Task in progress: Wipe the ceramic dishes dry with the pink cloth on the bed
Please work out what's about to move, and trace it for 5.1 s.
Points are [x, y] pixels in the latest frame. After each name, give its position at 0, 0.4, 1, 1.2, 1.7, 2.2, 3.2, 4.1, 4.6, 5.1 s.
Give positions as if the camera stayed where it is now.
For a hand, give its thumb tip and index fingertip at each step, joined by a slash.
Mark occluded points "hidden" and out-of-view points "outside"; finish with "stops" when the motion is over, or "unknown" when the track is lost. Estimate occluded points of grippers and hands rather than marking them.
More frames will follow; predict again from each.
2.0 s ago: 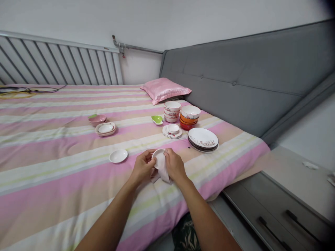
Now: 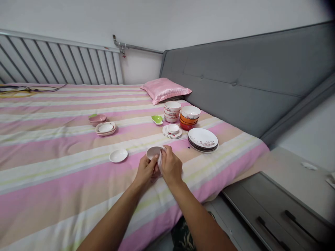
small white ceramic dish: [154, 153] [158, 155] [155, 155] [155, 155] [152, 153] [155, 154] [157, 154] [152, 153] [157, 153] [148, 151]

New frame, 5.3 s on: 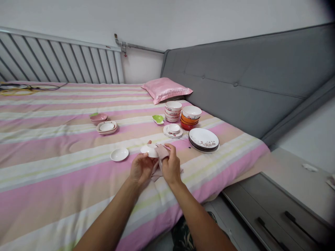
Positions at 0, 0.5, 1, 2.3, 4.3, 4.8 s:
small white ceramic dish: [149, 151] [150, 155] [150, 158] [151, 158] [171, 136] [171, 130]
pink cloth: [161, 160] [165, 162] [157, 162] [158, 172] [165, 163] [164, 162]
left hand: [149, 153]/[151, 142] [149, 157]/[157, 143] [147, 149]/[157, 148] [147, 148]/[156, 149] [162, 161]/[153, 146] [160, 161]/[154, 150]
right hand: [168, 156]/[165, 144] [173, 153]/[170, 148] [165, 161]/[157, 155] [159, 156]/[157, 155] [177, 140]/[175, 144] unknown

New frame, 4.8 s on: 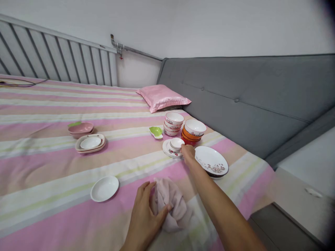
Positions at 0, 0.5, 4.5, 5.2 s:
small white ceramic dish: [176, 150] [175, 143] stops
left hand: [166, 203]/[157, 183] [166, 204]/[157, 184] outside outside

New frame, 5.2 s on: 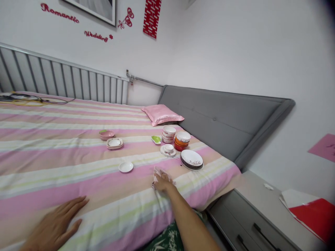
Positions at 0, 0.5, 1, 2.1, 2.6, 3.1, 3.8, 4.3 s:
small white ceramic dish: [126, 167] [126, 167] [126, 167] [126, 167] [126, 167] [132, 164] [158, 165] [157, 163]
pink cloth: [159, 176] [159, 176] [159, 176] [159, 176] [159, 176] [163, 177] [167, 168] [175, 159]
right hand: [154, 182]/[155, 173] [156, 180]/[155, 172] [155, 180]/[155, 172] [159, 172]/[156, 168] [171, 163]/[166, 163] [170, 172]/[171, 171] [175, 163]/[176, 165] [188, 154]/[187, 154]

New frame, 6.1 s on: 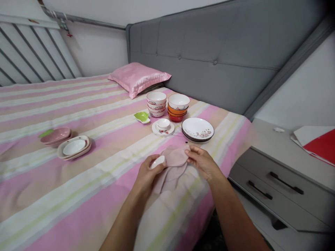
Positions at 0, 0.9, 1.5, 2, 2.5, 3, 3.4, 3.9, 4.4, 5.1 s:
small white ceramic dish: [158, 162] [124, 160] [131, 161] [117, 158] [110, 157] [106, 156] [152, 160] [165, 171] [154, 162] [153, 163]
pink cloth: [171, 167] [148, 158] [151, 160] [152, 160] [144, 162] [150, 167] [136, 170] [137, 169] [130, 169] [134, 164]
left hand: [165, 162]/[161, 157] [121, 155]/[130, 151] [128, 156]/[137, 153] [115, 153]/[118, 154] unknown
right hand: [184, 151]/[185, 149] [187, 147]/[187, 145] [162, 165]/[160, 165] [172, 153]/[169, 158] [194, 141]/[189, 144] [176, 154]/[174, 150] [176, 155]/[174, 149] [181, 156]/[180, 154] [167, 149]/[168, 150] [164, 170]/[166, 162]

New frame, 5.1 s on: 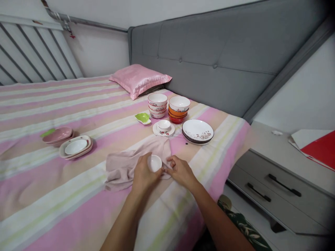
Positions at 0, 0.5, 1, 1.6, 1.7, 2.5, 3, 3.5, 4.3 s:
small white ceramic dish: [154, 164] [159, 168] [161, 167] [162, 166] [162, 166] [164, 164] [164, 163] stops
left hand: [161, 167]/[152, 153] [164, 174]/[159, 158] [165, 175]/[159, 154] [159, 176]/[158, 154] [161, 176]/[159, 154] [170, 176]/[162, 154] [171, 173]/[166, 153] [169, 167]/[164, 149] [168, 172]/[164, 151]
right hand: [164, 171]/[167, 163] [174, 161]/[179, 168] [172, 162]/[179, 169] [168, 168]/[167, 162] [168, 167]/[170, 160] [166, 163]/[166, 163] [165, 163]/[161, 162] [165, 163]/[160, 160] [163, 165]/[161, 158]

